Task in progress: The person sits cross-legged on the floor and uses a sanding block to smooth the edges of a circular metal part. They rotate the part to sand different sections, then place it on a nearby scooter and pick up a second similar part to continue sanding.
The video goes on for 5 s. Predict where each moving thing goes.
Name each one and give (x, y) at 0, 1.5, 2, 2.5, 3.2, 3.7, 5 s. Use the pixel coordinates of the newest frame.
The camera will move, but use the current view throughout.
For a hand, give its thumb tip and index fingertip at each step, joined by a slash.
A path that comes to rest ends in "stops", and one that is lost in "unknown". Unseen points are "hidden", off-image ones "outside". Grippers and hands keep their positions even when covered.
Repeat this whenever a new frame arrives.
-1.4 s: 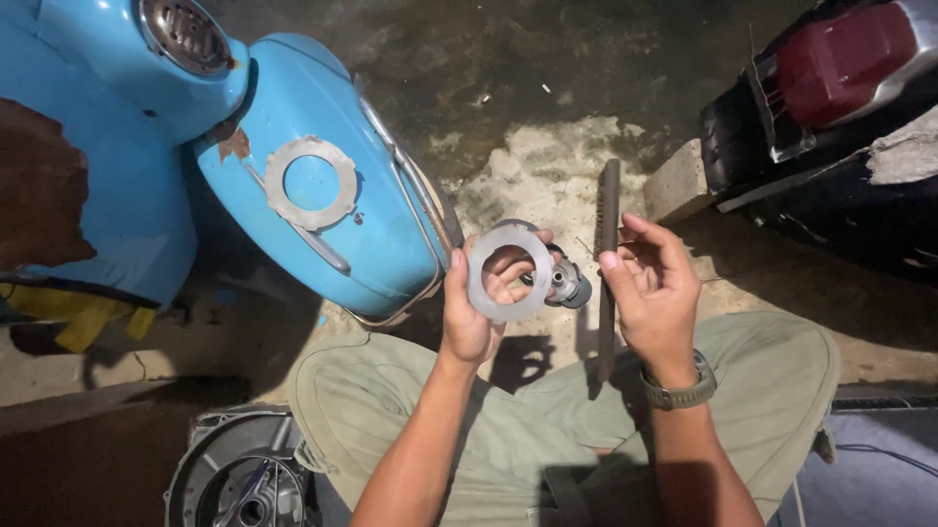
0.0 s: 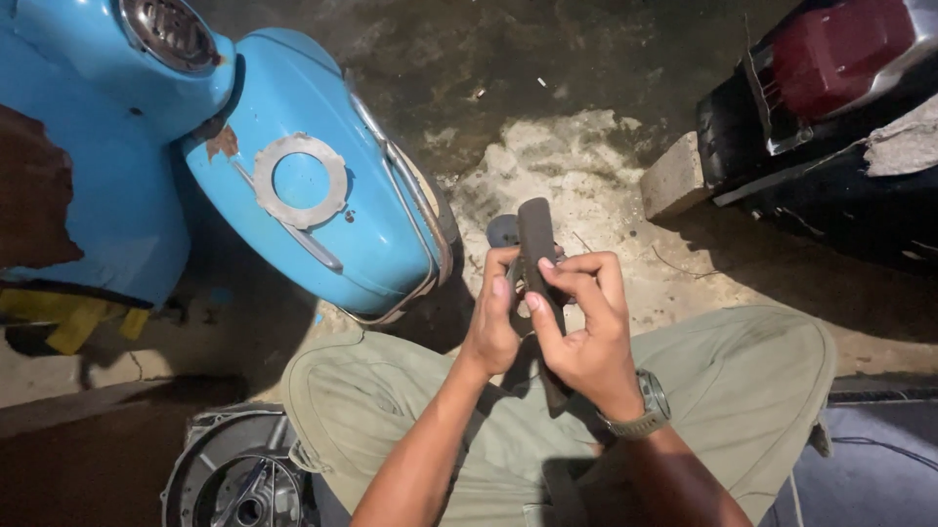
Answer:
left hand: (507, 275)/(548, 255) (485, 283)/(528, 258) (493, 285)/(531, 262) (490, 284)/(528, 258) (486, 284)/(520, 263) (490, 286)/(524, 256) (496, 286)/(531, 260)
right hand: (530, 292)/(536, 267) (517, 308)/(523, 283) (527, 299)/(533, 277) (529, 298)/(534, 274) (533, 291)/(538, 265) (540, 287)/(546, 263) (531, 295)/(540, 271)

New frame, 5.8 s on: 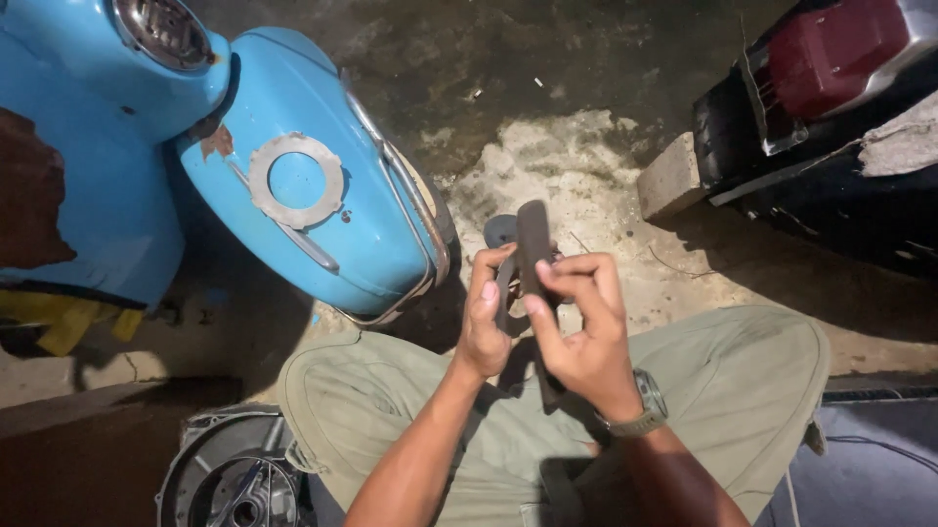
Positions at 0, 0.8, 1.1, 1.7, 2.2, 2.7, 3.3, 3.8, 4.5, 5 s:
left hand: (499, 287)/(535, 256) (497, 282)/(531, 250) (489, 279)/(519, 245) (483, 280)/(522, 248) (481, 286)/(513, 250) (488, 280)/(531, 253) (485, 288)/(518, 254) (479, 286)/(524, 258) (484, 290)/(520, 256) (492, 287)/(521, 252)
right hand: (527, 296)/(537, 270) (520, 300)/(529, 273) (528, 289)/(538, 262) (516, 301)/(521, 274) (528, 291)/(535, 265) (518, 308)/(521, 281) (533, 294)/(541, 268) (516, 312)/(519, 285) (525, 297)/(531, 271) (529, 292)/(535, 266)

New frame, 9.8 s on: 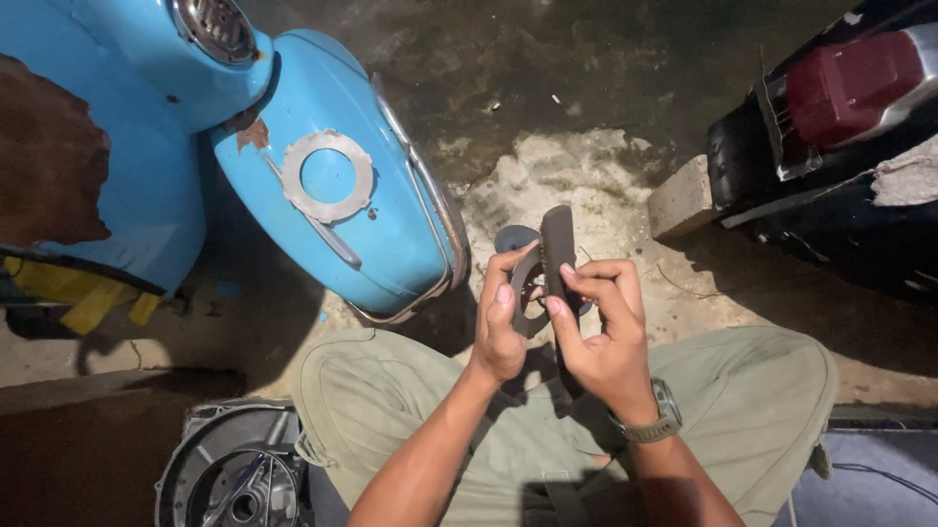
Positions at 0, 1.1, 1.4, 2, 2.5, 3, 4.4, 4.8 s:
flat metal clutch ring: (533, 291) (529, 295) (532, 292) (533, 288) (529, 292) (536, 347) outside (483, 449)
long dark sanding block: (564, 300) (557, 305) (559, 302) (561, 298) (555, 304) (572, 369) outside (523, 500)
left hand: (505, 285)/(535, 244) (518, 288)/(548, 248) (514, 286)/(545, 245) (503, 282)/(534, 243) (513, 287)/(544, 245) (505, 347)/(548, 292) outside/(541, 466) (436, 459)/(481, 380)
right hand: (550, 295)/(558, 270) (542, 303)/(551, 275) (545, 299)/(555, 274) (547, 294)/(558, 270) (540, 303)/(550, 276) (553, 360)/(560, 328) outside (509, 493)/(513, 459)

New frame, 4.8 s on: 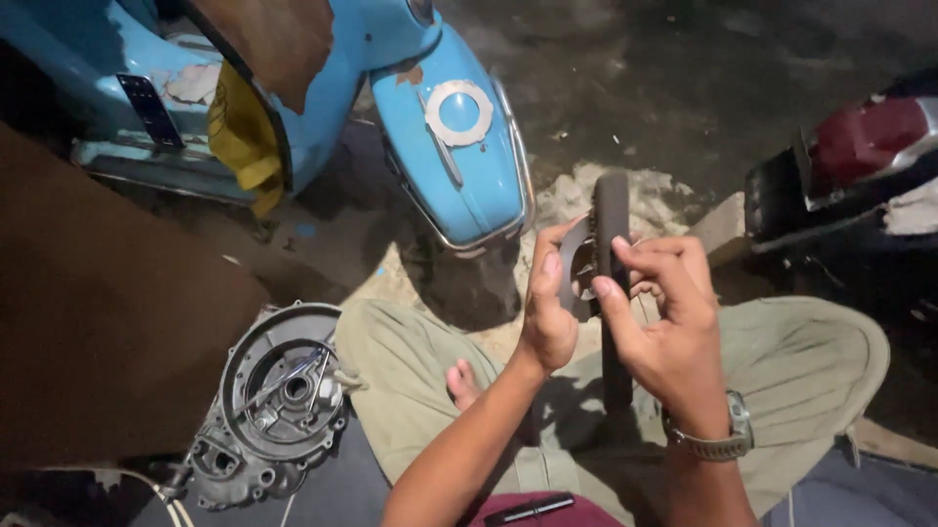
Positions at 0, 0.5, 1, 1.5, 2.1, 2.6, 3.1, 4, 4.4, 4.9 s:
flat metal clutch ring: (582, 268) (565, 196) (563, 184) (556, 201) (552, 213) (552, 210) (569, 204) (566, 232) (585, 224) (601, 220)
long dark sanding block: (614, 290) (594, 203) (589, 193) (585, 205) (582, 209) (579, 209) (596, 204) (620, 245) (634, 238) (658, 236)
left hand: (551, 263)/(586, 224) (535, 191)/(566, 158) (536, 173)/(566, 145) (526, 201)/(557, 165) (521, 212)/(550, 180) (533, 205)/(559, 170) (537, 204)/(564, 172) (526, 215)/(557, 200) (533, 273)/(548, 263) (522, 372)/(527, 371)
right hand: (601, 291)/(615, 252) (585, 206)/(591, 169) (583, 198)/(591, 164) (575, 212)/(581, 176) (576, 222)/(577, 190) (572, 223)/(574, 192) (584, 205)/(593, 171) (608, 233)/(615, 204) (611, 232)/(622, 201) (630, 225)/(645, 190)

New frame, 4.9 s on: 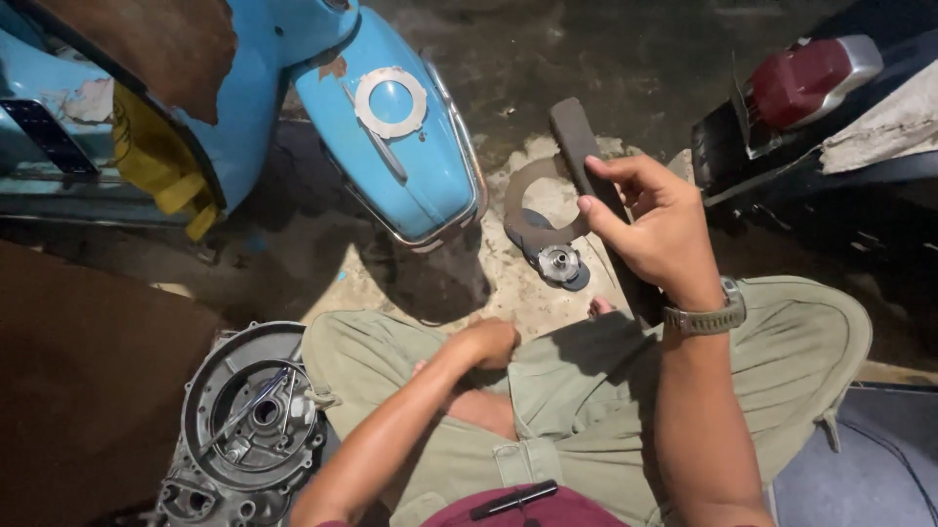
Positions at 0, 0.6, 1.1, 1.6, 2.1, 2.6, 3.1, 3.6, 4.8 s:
flat metal clutch ring: (548, 202) (542, 196) (547, 187) (507, 218) (501, 233) (502, 240) (501, 242) (496, 260) (498, 245)
long dark sanding block: (605, 212) (596, 205) (601, 194) (559, 222) (538, 219) (526, 214) (527, 221) stops
left hand: (502, 358)/(507, 356) (513, 365)/(516, 357) (494, 372)/(495, 363) (440, 201)/(513, 190) (467, 228)/(500, 214) (480, 234)/(497, 211) (478, 239)/(496, 213) (475, 260)/(492, 238) (474, 239)/(494, 214)
right hand: (577, 204)/(587, 168) (574, 198)/(583, 161) (579, 189)/(591, 154) (536, 218)/(543, 183) (526, 226)/(523, 185) (518, 227)/(513, 199) (518, 233)/(515, 211) (510, 242)/(506, 221) (516, 237)/(510, 218)

